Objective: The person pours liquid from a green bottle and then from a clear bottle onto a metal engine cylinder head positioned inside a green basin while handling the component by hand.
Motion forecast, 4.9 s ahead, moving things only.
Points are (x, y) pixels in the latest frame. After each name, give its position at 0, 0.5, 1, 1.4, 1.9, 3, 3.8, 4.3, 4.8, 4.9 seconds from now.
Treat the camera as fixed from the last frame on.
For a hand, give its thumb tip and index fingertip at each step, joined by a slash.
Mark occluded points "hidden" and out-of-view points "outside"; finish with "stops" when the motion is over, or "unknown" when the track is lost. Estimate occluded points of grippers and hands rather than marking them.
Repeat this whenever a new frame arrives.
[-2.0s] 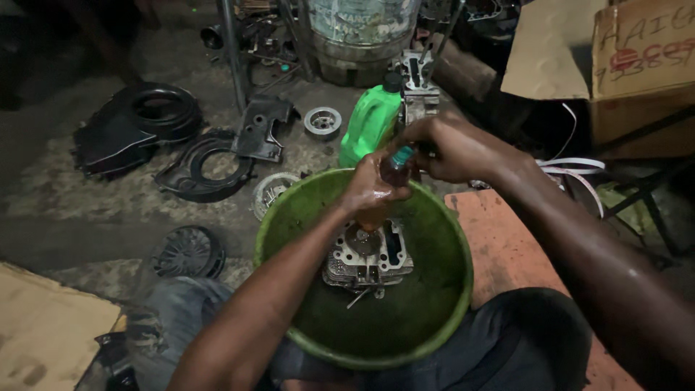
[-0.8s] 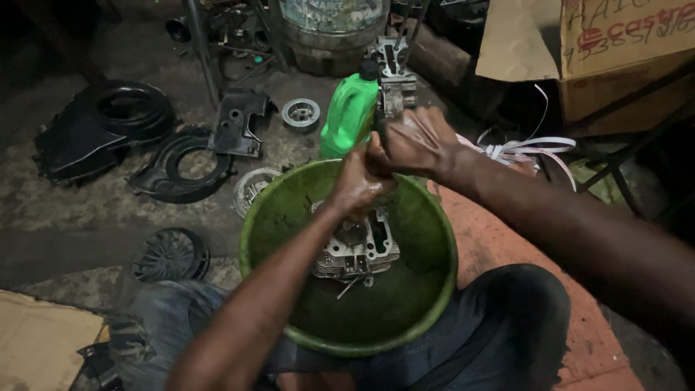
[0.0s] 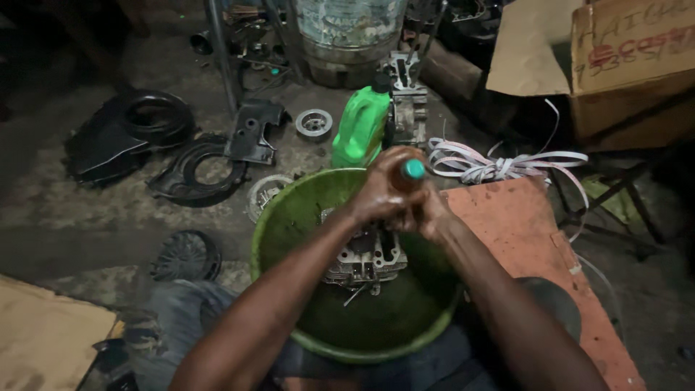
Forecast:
clear bottle of amber liquid with teal cap: (407, 185) (432, 169) (441, 170) (450, 167) (450, 163) (463, 168) (441, 172) (464, 168) (456, 174) (456, 169)
left hand: (431, 201)/(424, 162) (363, 199)/(370, 197) (362, 201)/(369, 201) (373, 183)/(380, 197) (353, 168)/(390, 187) (376, 211)/(368, 212) (335, 167)/(353, 181) (301, 198)/(332, 168) (351, 179)/(358, 183) (366, 183)/(367, 188)
right hand: (416, 169)/(391, 187) (443, 166)/(444, 149) (457, 174)/(459, 162) (475, 167)/(475, 147) (470, 179)/(479, 141) (482, 175)/(489, 156) (461, 184)/(462, 150) (485, 163)/(494, 169) (476, 178)/(483, 154) (477, 177)/(485, 154)

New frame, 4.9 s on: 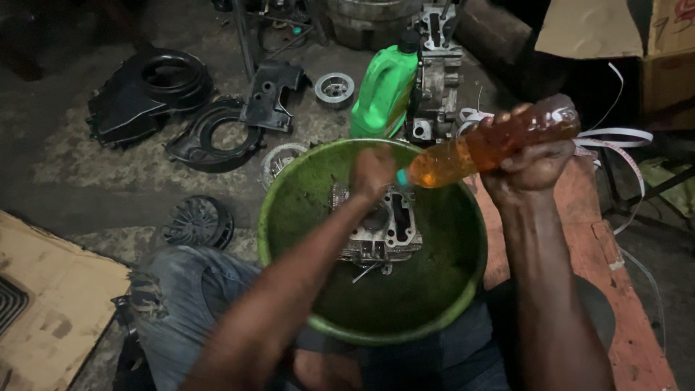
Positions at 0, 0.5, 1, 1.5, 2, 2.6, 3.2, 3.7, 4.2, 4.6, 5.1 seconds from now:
clear bottle of amber liquid with teal cap: (491, 141) (500, 139) (492, 139) (484, 140) (476, 146) (463, 154) (459, 154) (454, 157) (449, 158) (440, 163) (440, 163)
left hand: (388, 156)/(389, 161) (405, 214)/(394, 191) (408, 210)/(409, 189) (371, 190)/(370, 188) (322, 187)/(333, 173) (329, 169)/(334, 184) (319, 194)/(334, 181) (338, 203)/(338, 191) (337, 220)/(335, 184) (336, 225)/(337, 182) (338, 233)/(336, 180)
right hand: (516, 151)/(529, 124) (524, 148)/(532, 148) (524, 119)/(530, 146) (503, 139)/(512, 129) (494, 140)/(502, 155) (489, 134)/(490, 159) (496, 138)/(489, 155) (491, 132)/(481, 145) (476, 140)/(468, 144) (469, 129)/(460, 156) (472, 133)/(456, 143)

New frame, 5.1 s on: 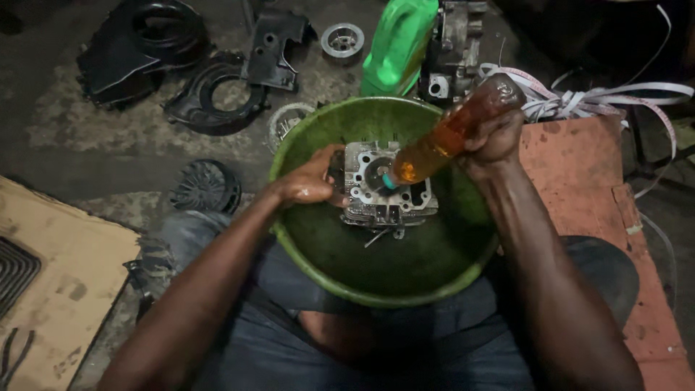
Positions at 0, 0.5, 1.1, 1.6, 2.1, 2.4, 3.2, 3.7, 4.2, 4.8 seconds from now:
clear bottle of amber liquid with teal cap: (456, 129) (444, 135) (450, 139) (438, 136) (423, 136) (423, 124) (450, 117) (466, 108) (477, 108) (476, 106)
left hand: (345, 205)/(343, 149) (353, 204)/(337, 144) (348, 217)/(340, 148) (352, 220)/(336, 149) (351, 219)/(340, 150) (354, 212)/(341, 153) (352, 182)/(353, 144) (356, 179)/(358, 151) (365, 153)/(355, 141) (373, 147)/(368, 144)
right hand: (493, 95)/(476, 107) (473, 98)/(456, 103) (505, 106)/(464, 99) (491, 98)/(451, 101) (456, 96)/(437, 106) (432, 90)/(421, 103) (474, 84)/(462, 81) (502, 75)/(477, 82) (504, 94)/(497, 81) (493, 91)/(487, 83)

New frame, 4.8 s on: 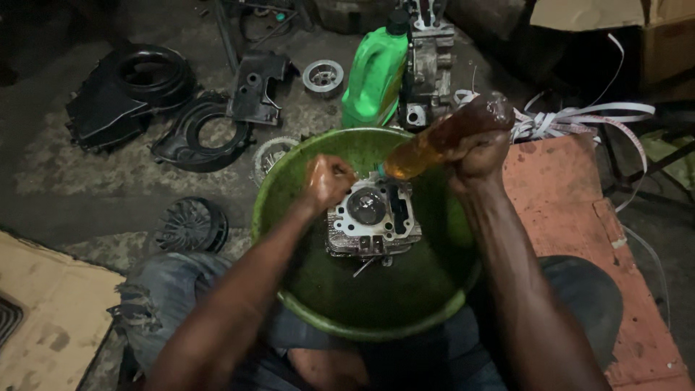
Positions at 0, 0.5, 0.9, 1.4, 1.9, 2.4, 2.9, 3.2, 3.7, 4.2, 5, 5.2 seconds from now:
clear bottle of amber liquid with teal cap: (450, 136) (453, 135) (448, 139) (450, 139) (451, 139) (455, 139) (448, 146) (446, 145) (450, 143) (451, 140) (482, 134) (488, 137)
metal engine cylinder head: (372, 217) (372, 217) (372, 217) (372, 217) (372, 217) (372, 217) (372, 217) (372, 217) (372, 217) (377, 218) (388, 220) (389, 222)
left hand: (356, 177)/(351, 174) (354, 187)/(349, 176) (348, 176)/(348, 180) (355, 166)/(346, 163) (360, 181)/(344, 167) (356, 169)/(340, 162) (338, 161)/(331, 160) (343, 184)/(341, 168) (351, 178)/(338, 167) (364, 199)/(347, 171) (387, 190)/(366, 169) (392, 186)/(374, 156)
right hand: (465, 122)/(458, 114) (464, 138)/(466, 114) (460, 137)/(460, 113) (459, 142)/(469, 114) (470, 123)/(461, 123) (492, 125)/(483, 111) (462, 139)/(459, 132) (469, 132)/(460, 131) (476, 128)/(466, 121) (488, 113)/(466, 115) (526, 99)/(508, 109) (519, 100)/(505, 114)

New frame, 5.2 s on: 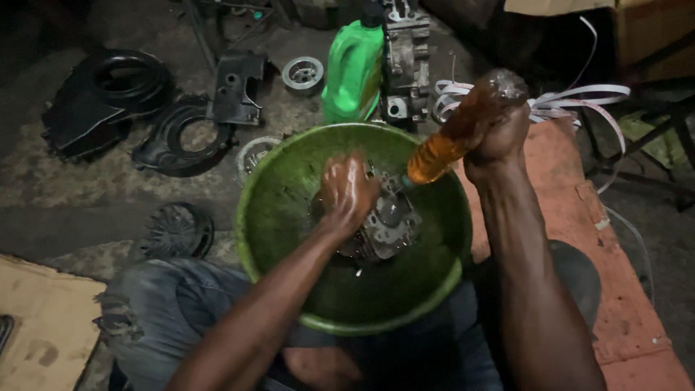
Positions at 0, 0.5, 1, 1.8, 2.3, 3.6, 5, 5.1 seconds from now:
metal engine cylinder head: (375, 217) (370, 213) (364, 215) (362, 213) (362, 214) (362, 216) (357, 214) (356, 213)
left hand: (376, 181)/(357, 151) (380, 199)/(343, 153) (361, 196)/(340, 184) (361, 171)/(338, 146) (359, 181)/(342, 149) (402, 199)/(377, 160) (391, 201)/(391, 185) (393, 201)/(391, 179)
right hand: (492, 88)/(480, 102) (531, 102)/(497, 111) (511, 93)/(492, 113) (499, 92)/(482, 112) (489, 91)/(475, 106) (497, 100)/(483, 101) (491, 105)/(482, 99) (495, 87)/(477, 113)

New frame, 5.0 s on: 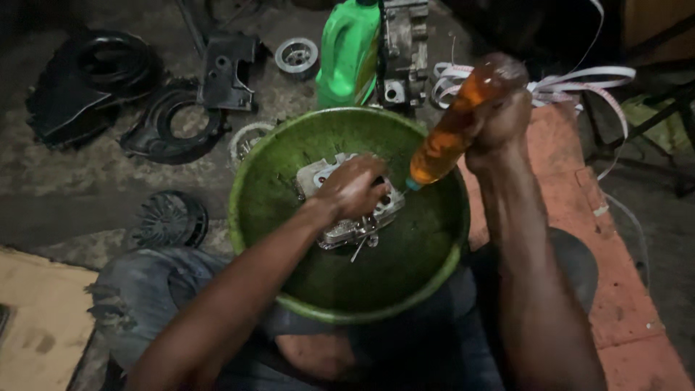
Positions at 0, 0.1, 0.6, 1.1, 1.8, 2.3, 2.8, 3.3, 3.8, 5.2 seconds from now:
clear bottle of amber liquid with teal cap: (465, 121) (461, 125) (450, 121) (435, 128) (422, 140) (417, 142) (416, 144) (396, 151) (403, 150) (430, 150)
metal engine cylinder head: (351, 202) (350, 201) (346, 200) (352, 200) (351, 202) (350, 204) (351, 203) (352, 203) (349, 206) (365, 207)
left hand: (386, 189)/(385, 172) (387, 188)/(386, 166) (383, 197)/(382, 170) (351, 194)/(361, 178) (349, 200)/(360, 182) (346, 201)/(359, 184) (346, 194)/(360, 175) (345, 183)/(352, 172) (360, 187)/(324, 151) (379, 178)/(354, 147)
right hand: (488, 89)/(479, 83) (492, 70)/(474, 97) (467, 87)/(451, 98) (455, 87)/(441, 93) (435, 98)/(424, 112) (425, 95)/(416, 114) (434, 92)/(417, 106) (406, 111)/(410, 138) (417, 104)/(407, 107) (443, 103)/(431, 122)

